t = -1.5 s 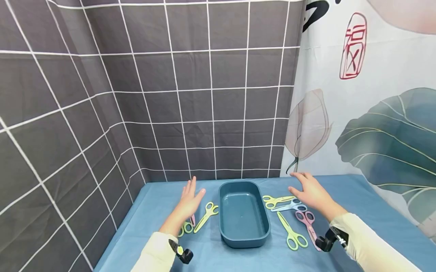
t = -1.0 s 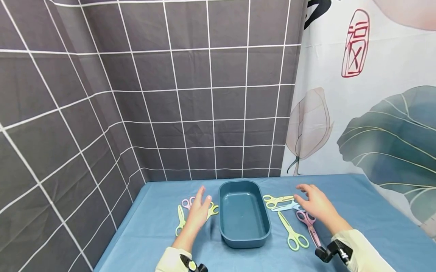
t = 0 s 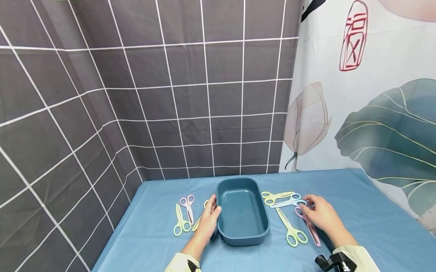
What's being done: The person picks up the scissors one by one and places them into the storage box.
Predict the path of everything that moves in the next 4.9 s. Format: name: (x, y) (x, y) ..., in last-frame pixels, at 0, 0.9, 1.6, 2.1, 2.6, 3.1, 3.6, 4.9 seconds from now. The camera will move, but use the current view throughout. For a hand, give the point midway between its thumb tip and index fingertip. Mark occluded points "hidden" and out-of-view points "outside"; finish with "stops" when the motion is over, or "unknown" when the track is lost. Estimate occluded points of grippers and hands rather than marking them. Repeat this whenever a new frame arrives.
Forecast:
pink scissors: (308, 222) (308, 222) (309, 221) (309, 220) (309, 219) (310, 216) (309, 211) (296, 198)
right hand: (306, 205) (314, 212) (315, 222) unknown

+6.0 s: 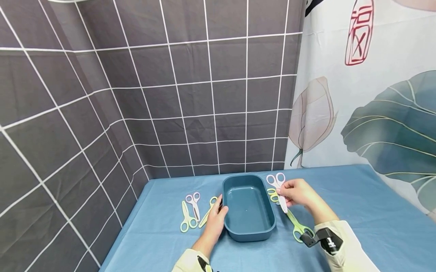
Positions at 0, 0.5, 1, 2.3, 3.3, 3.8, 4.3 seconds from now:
pink scissors: (279, 190) (270, 189) (261, 191) (245, 197) (237, 199) stops
right hand: (282, 195) (272, 193) (263, 196) (248, 202) (239, 202) stops

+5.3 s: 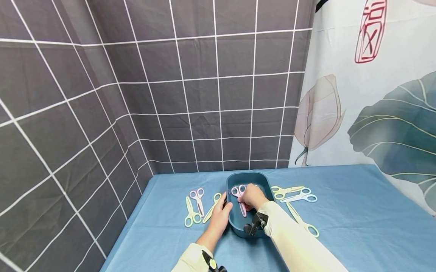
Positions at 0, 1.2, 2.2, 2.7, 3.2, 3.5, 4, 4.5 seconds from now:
right hand: (243, 203) (242, 196) (276, 188) (293, 197) (301, 213) stops

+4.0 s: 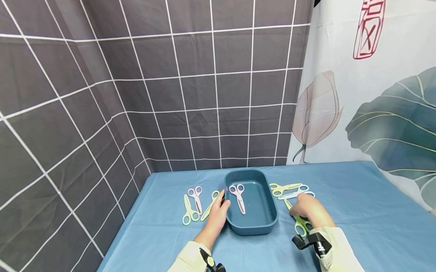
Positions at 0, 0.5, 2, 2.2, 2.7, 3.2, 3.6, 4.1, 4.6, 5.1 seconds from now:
light green scissors: (298, 219) hidden (295, 201) (293, 199) (288, 195) (276, 196) (268, 195) (259, 199) (255, 202) (252, 206)

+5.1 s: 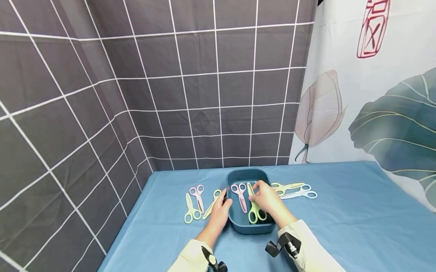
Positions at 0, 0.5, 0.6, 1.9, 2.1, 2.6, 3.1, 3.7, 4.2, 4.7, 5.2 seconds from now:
right hand: (256, 195) (253, 199) (253, 200) (255, 204) (254, 201) (264, 184) (286, 186) (304, 195) (303, 195) (308, 197) (312, 201)

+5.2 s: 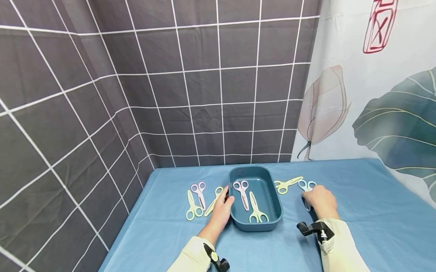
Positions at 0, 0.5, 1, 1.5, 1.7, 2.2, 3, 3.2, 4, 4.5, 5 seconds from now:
light blue scissors: (307, 193) (310, 194) (310, 190) (297, 183) (293, 181) (281, 180) (269, 181) (266, 181) (258, 187) stops
right hand: (315, 199) (316, 199) (315, 195) (302, 188) (297, 186) (284, 185) (272, 186) (269, 185) (263, 191) stops

